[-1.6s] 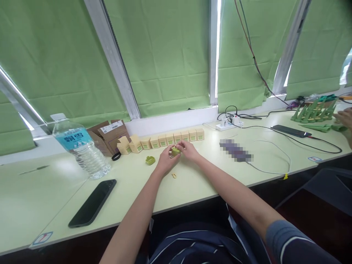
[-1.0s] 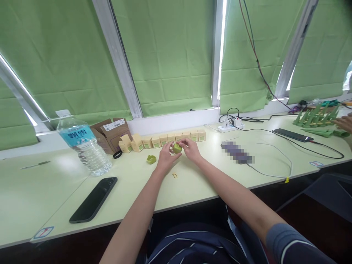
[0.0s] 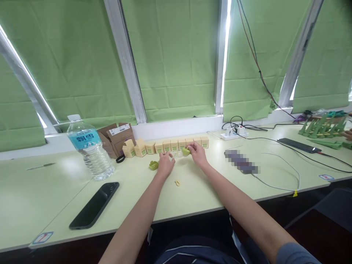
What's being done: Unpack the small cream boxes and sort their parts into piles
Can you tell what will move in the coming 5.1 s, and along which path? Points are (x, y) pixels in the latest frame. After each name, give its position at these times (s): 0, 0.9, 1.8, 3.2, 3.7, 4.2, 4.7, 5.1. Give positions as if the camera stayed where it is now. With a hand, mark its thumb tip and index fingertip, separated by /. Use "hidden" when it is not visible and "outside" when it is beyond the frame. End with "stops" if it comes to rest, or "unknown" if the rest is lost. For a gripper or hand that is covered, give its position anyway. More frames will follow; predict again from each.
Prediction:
green plastic holder: (186, 152) (185, 152) (176, 156) (176, 154) (174, 153) (177, 155) (179, 154) (181, 154)
clear plastic cup: (172, 155) (172, 157) hidden hidden (180, 156) stops
small white ball: hidden hidden hidden (181, 153) (191, 145) (199, 159) hidden hidden
left hand: (173, 159)/(173, 157) (170, 157)/(171, 159) (178, 154)/(175, 155) (179, 154)/(178, 151) (177, 155)/(172, 152) (179, 157)/(176, 152) (181, 156)/(177, 152) (179, 155)/(179, 153)
right hand: (188, 146)/(187, 147) (188, 147)/(187, 148) (179, 157)/(180, 152) (180, 157)/(179, 152) (190, 147)/(190, 143) (200, 154)/(202, 154) (182, 157)/(180, 155) (183, 155)/(182, 156)

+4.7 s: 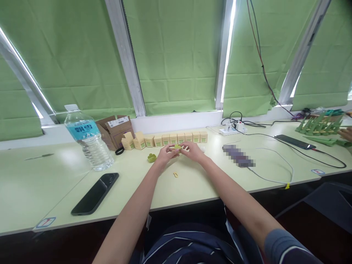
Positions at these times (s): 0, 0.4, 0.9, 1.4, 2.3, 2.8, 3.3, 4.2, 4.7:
green plastic holder: (178, 147) (180, 147) (180, 146) (180, 148) (177, 150) (178, 150) (167, 145) (155, 161) (155, 161)
small yellow clip: hidden hidden (176, 149) (176, 149) hidden hidden (181, 174) stops
left hand: (179, 149)/(176, 145) (178, 147)/(178, 146) (178, 150)/(178, 147) (177, 150)/(177, 148) (175, 151)/(177, 150) (180, 155)/(180, 145) (170, 149)/(168, 141) (154, 154)/(151, 157) (139, 142)/(136, 139)
right hand: (181, 150)/(179, 148) (181, 148)/(181, 149) (180, 148)/(180, 147) (180, 149)/(179, 148) (178, 153)/(176, 154) (180, 150)/(180, 151) (180, 163)/(181, 168) (179, 164)/(178, 166) (179, 163)/(179, 165)

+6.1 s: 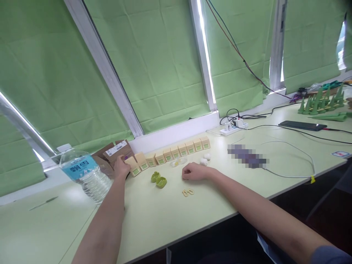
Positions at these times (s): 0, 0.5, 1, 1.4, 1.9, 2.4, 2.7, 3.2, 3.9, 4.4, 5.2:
small cream box: (151, 160) (151, 160) (150, 163) (177, 159) (184, 167) (182, 164) (183, 165) (182, 166) (183, 164) (180, 171) (183, 171)
right hand: (186, 178)/(185, 181) (186, 178)/(185, 182) (185, 177)/(186, 180) (184, 154)/(182, 159) (184, 157)/(183, 163) (183, 164)/(182, 159) (182, 173)/(180, 159) (185, 173)/(181, 161) (182, 170)/(182, 157) (181, 165)/(179, 159) (186, 162)/(181, 163)

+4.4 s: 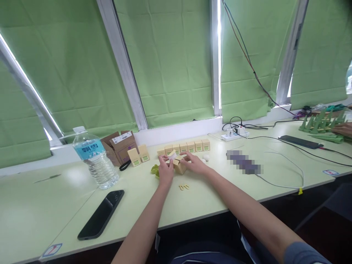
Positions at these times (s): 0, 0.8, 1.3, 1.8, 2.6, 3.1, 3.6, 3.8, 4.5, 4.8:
small cream box: (179, 166) (183, 167) (180, 166) (180, 163) (182, 166) (148, 153) (152, 153) stops
green plastic holder: hidden hidden hidden (183, 157) (191, 158) (189, 156) (188, 159) (186, 158) (185, 155) (189, 152)
clear plastic cup: hidden hidden hidden hidden (188, 159) (187, 160) (185, 162) (183, 162) (181, 161) (175, 157)
left hand: (172, 159)/(168, 156) (179, 161)/(180, 159) (185, 167)/(183, 162) (184, 166)/(181, 158) (183, 164)/(174, 152) (148, 151)/(144, 152) (147, 155)/(145, 152) (151, 150)/(149, 146) (186, 166)/(182, 153) (172, 158)/(173, 158)
right hand: (181, 161)/(180, 156) (186, 159)/(181, 160) (184, 162)/(180, 162) (185, 154)/(184, 156) (191, 151)/(190, 155) (192, 150)/(193, 155) (190, 152)/(190, 156) (188, 152)/(188, 157) (190, 149)/(189, 153) (193, 147)/(192, 150)

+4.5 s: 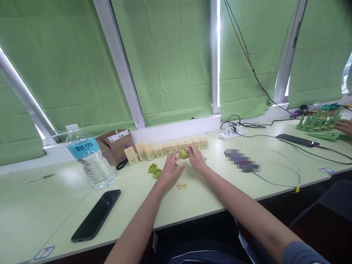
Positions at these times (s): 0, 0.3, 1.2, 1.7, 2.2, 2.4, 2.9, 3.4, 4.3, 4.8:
green plastic holder: (183, 154) (188, 150) (185, 154) (187, 152) (188, 150) (189, 149) (187, 149) (179, 153) (176, 157) (176, 157)
clear plastic cup: (179, 160) (173, 155) (164, 160) (166, 159) (166, 159) (166, 159) (166, 159) hidden hidden hidden
left hand: (184, 165)/(180, 151) (170, 157)/(171, 156) (161, 157)/(163, 153) (164, 158)/(167, 158) (176, 155)/(179, 152) (183, 155)/(184, 156) (182, 155)/(184, 146) (183, 155)/(178, 152) (181, 156)/(179, 155) (178, 157)/(181, 155)
right hand: (188, 148)/(187, 151) (192, 146)/(190, 149) (189, 148)/(187, 151) (191, 147)/(189, 150) (193, 145)/(191, 149) (195, 144)/(193, 147) (193, 145)/(191, 148) (182, 153)/(182, 150) (179, 160)/(181, 154) (179, 161)/(178, 157)

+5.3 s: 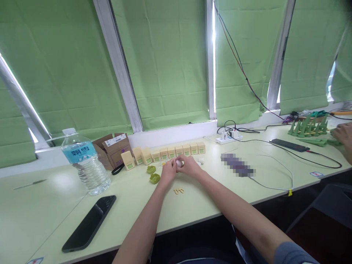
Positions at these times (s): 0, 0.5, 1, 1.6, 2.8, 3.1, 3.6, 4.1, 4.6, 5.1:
green plastic holder: (174, 162) (175, 161) (176, 161) (173, 161) (179, 162) (178, 160) (182, 161) (178, 159) (177, 161) (180, 163)
small white ball: (179, 163) (179, 161) (181, 159) (192, 148) hidden hidden hidden hidden hidden hidden
left hand: (176, 161)/(180, 161) (176, 159)/(179, 160) (179, 162)/(178, 157) (174, 158)/(175, 155) (183, 166)/(180, 157) (178, 160)/(175, 157) (179, 164)/(179, 160) (176, 162)/(178, 161) (177, 164)/(179, 163) (180, 168)/(180, 157)
right hand: (177, 168)/(175, 161) (177, 164)/(176, 159) (179, 160)/(178, 157) (191, 151)/(193, 144) (179, 163)/(178, 160) (180, 159)/(179, 157) (181, 158)/(183, 159) (179, 158)/(178, 159) (178, 161)/(175, 162) (180, 163)/(181, 164)

